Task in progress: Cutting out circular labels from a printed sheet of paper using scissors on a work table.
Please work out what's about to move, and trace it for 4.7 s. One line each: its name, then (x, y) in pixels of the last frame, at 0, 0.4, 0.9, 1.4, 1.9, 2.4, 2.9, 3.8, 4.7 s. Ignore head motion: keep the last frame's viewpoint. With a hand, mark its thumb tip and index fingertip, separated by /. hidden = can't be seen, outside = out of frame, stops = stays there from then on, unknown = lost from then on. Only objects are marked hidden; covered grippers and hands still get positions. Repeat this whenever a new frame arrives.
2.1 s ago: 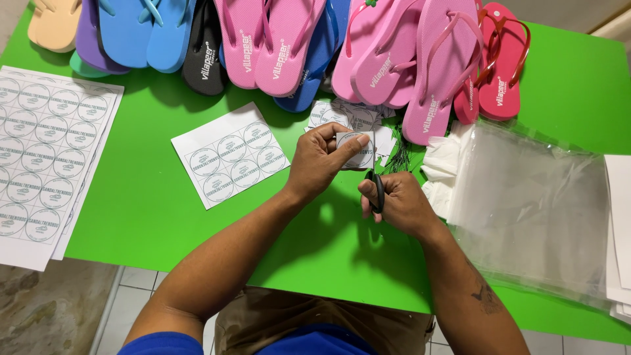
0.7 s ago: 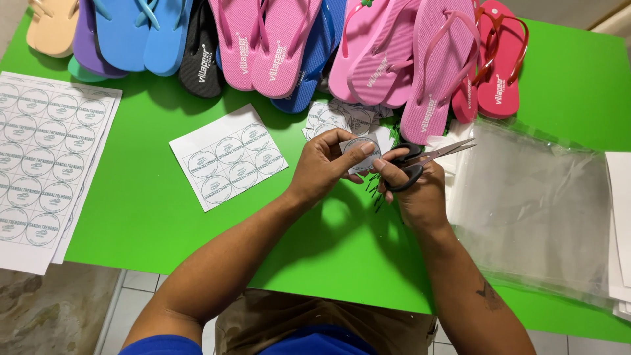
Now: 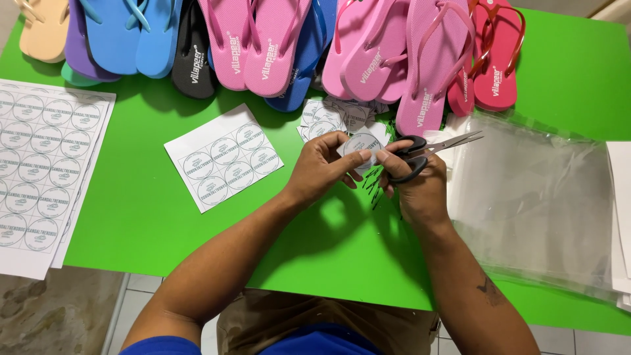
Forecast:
black-handled scissors: (427, 151) (417, 150) (369, 171) (366, 175) (376, 163) (411, 147) (415, 147) (411, 149) (434, 145)
single cut-out round label: (362, 153) (357, 162) (343, 147) (347, 150) (344, 148) (318, 133) stops
left hand: (369, 152)/(359, 155) (368, 152)/(362, 155) (360, 129)/(352, 137) (353, 136)/(345, 143) (349, 134)/(342, 141) (323, 115)/(323, 121) (308, 106)/(296, 93) (354, 147)/(347, 139) (266, 91)/(260, 111)
right hand: (381, 151)/(385, 153) (378, 153)/(380, 158) (360, 173)/(352, 201) (356, 178)/(352, 207) (362, 164)/(356, 199) (409, 143)/(370, 166) (410, 145)/(372, 166) (394, 145)/(368, 164) (422, 136)/(387, 154)

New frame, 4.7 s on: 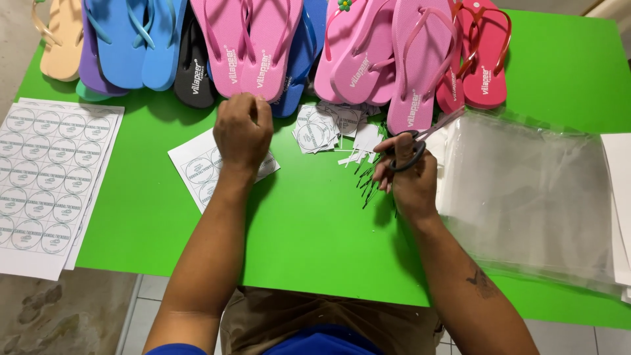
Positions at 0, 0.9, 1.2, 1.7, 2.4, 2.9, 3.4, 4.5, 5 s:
black-handled scissors: (420, 141) (426, 139) (404, 145) (419, 139) (451, 133) (437, 130) (358, 171) stops
small printed label sheet: (217, 163) (229, 163) (277, 182) (332, 158) (354, 141) (326, 95) (290, 60) (323, 86) (325, 88)
left hand: (261, 97)/(256, 117) (236, 114)/(231, 122) (294, 119)/(284, 136) (311, 110)/(280, 92) (340, 156)/(336, 149) (316, 115)/(310, 122) (298, 103)/(287, 108) (322, 121)/(309, 123) (323, 123)/(310, 125)
right hand: (407, 132)/(376, 152) (408, 133)/(380, 148) (372, 149)/(364, 153) (381, 141)/(407, 134) (413, 126)/(442, 126) (434, 127)/(405, 129) (346, 181)/(348, 204) (342, 175)/(345, 202) (344, 174)/(346, 202)

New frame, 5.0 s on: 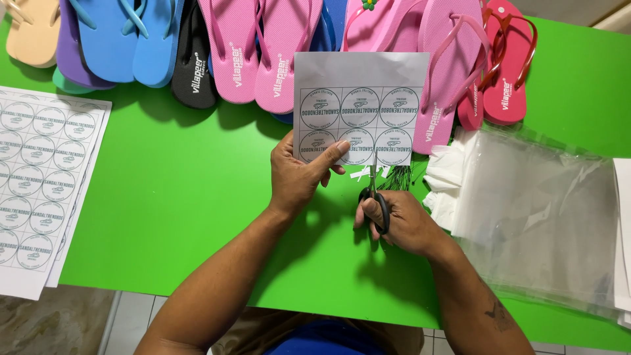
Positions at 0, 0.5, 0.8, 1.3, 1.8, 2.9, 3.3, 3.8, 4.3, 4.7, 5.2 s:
small printed label sheet: (358, 109) (359, 110) (357, 109) (356, 108) (353, 107) (360, 112) (364, 114) (364, 114) (362, 113) (356, 120) (343, 123)
left hand: (347, 143)/(332, 143) (347, 144)/(332, 143) (347, 143)/(331, 143) (347, 142)/(331, 142) (347, 141)/(332, 140) (357, 154)/(338, 147) (359, 156)/(342, 148) (358, 156)/(341, 148) (358, 155)/(340, 147) (337, 129)/(327, 131) (347, 150)/(333, 139)
right hand: (364, 196)/(362, 223) (363, 194)/(361, 223) (362, 194)/(361, 223) (361, 195)/(361, 226) (359, 195)/(362, 228) (363, 195)/(365, 226) (365, 192)/(365, 221) (364, 192)/(365, 223) (363, 193)/(365, 224) (361, 194)/(365, 223) (353, 204)/(363, 229)

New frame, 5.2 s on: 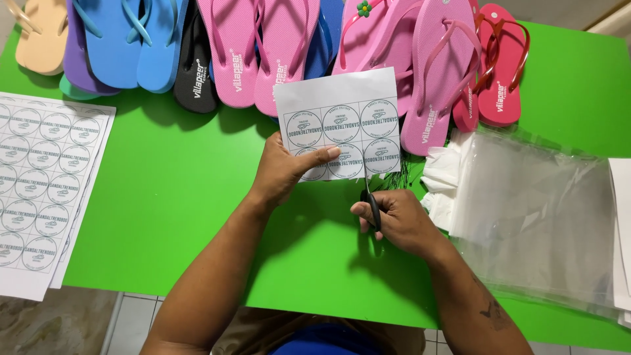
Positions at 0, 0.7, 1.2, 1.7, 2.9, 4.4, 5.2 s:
small printed label sheet: (339, 125) (348, 130) (349, 131) (349, 130) (353, 138) stops
left hand: (343, 150)/(330, 140) (342, 157)/(330, 145) (344, 158)/(332, 148) (343, 157)/(332, 145) (347, 163)/(335, 151) stops
right hand: (351, 204)/(361, 229) (355, 199)/(360, 227) (356, 197)/(361, 226) stops

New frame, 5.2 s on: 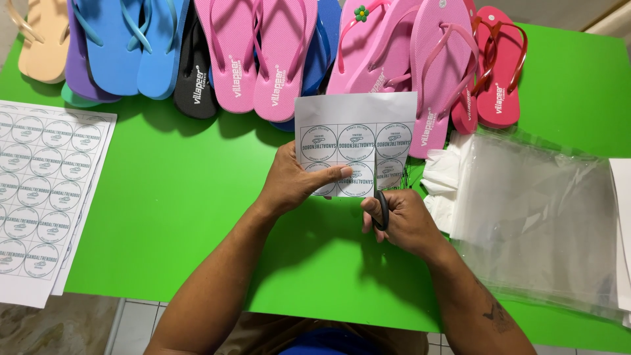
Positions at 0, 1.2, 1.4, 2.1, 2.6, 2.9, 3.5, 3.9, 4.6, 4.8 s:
small printed label sheet: (355, 145) (358, 148) (357, 149) (350, 154) (354, 160) (354, 160) (354, 159) (355, 162) stops
left hand: (351, 170)/(337, 158) (352, 173)/(342, 160) (352, 172)/(341, 159) (355, 173)/(343, 160) (352, 179)/(341, 165) (352, 178)/(341, 164) (353, 177)/(341, 164) (353, 180)/(342, 164) (357, 184)/(345, 170) (357, 183)/(345, 170)

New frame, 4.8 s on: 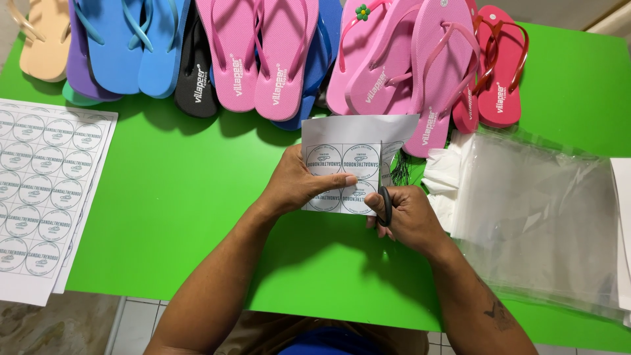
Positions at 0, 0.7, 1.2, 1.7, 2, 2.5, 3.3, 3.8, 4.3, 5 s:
black-handled scissors: (382, 184) (383, 183) (384, 182) (384, 182) (385, 182) (390, 181) (388, 179) (391, 178) (405, 169) (474, 157)
small printed label sheet: (357, 165) (358, 169) (360, 171) (360, 171) (359, 171) (359, 178) (355, 177) (350, 181) (336, 162) (270, 138)
left hand: (358, 182)/(346, 169) (357, 185)/(348, 173) (358, 188)/(350, 175) (358, 187)/(349, 174) (358, 187)/(349, 175) (357, 196)/(351, 182) (358, 193)/(351, 179) (358, 199)/(350, 184) (332, 168)/(332, 160) (271, 125)/(267, 100)
right hand: (365, 192)/(375, 224) (367, 193)/(380, 225) (369, 191)/(384, 225) (367, 190)/(382, 227) (368, 190)/(382, 227) (375, 189)/(386, 222) (371, 185)/(384, 223) (374, 183)/(385, 218) (388, 169)/(379, 203) (475, 150)/(429, 166)

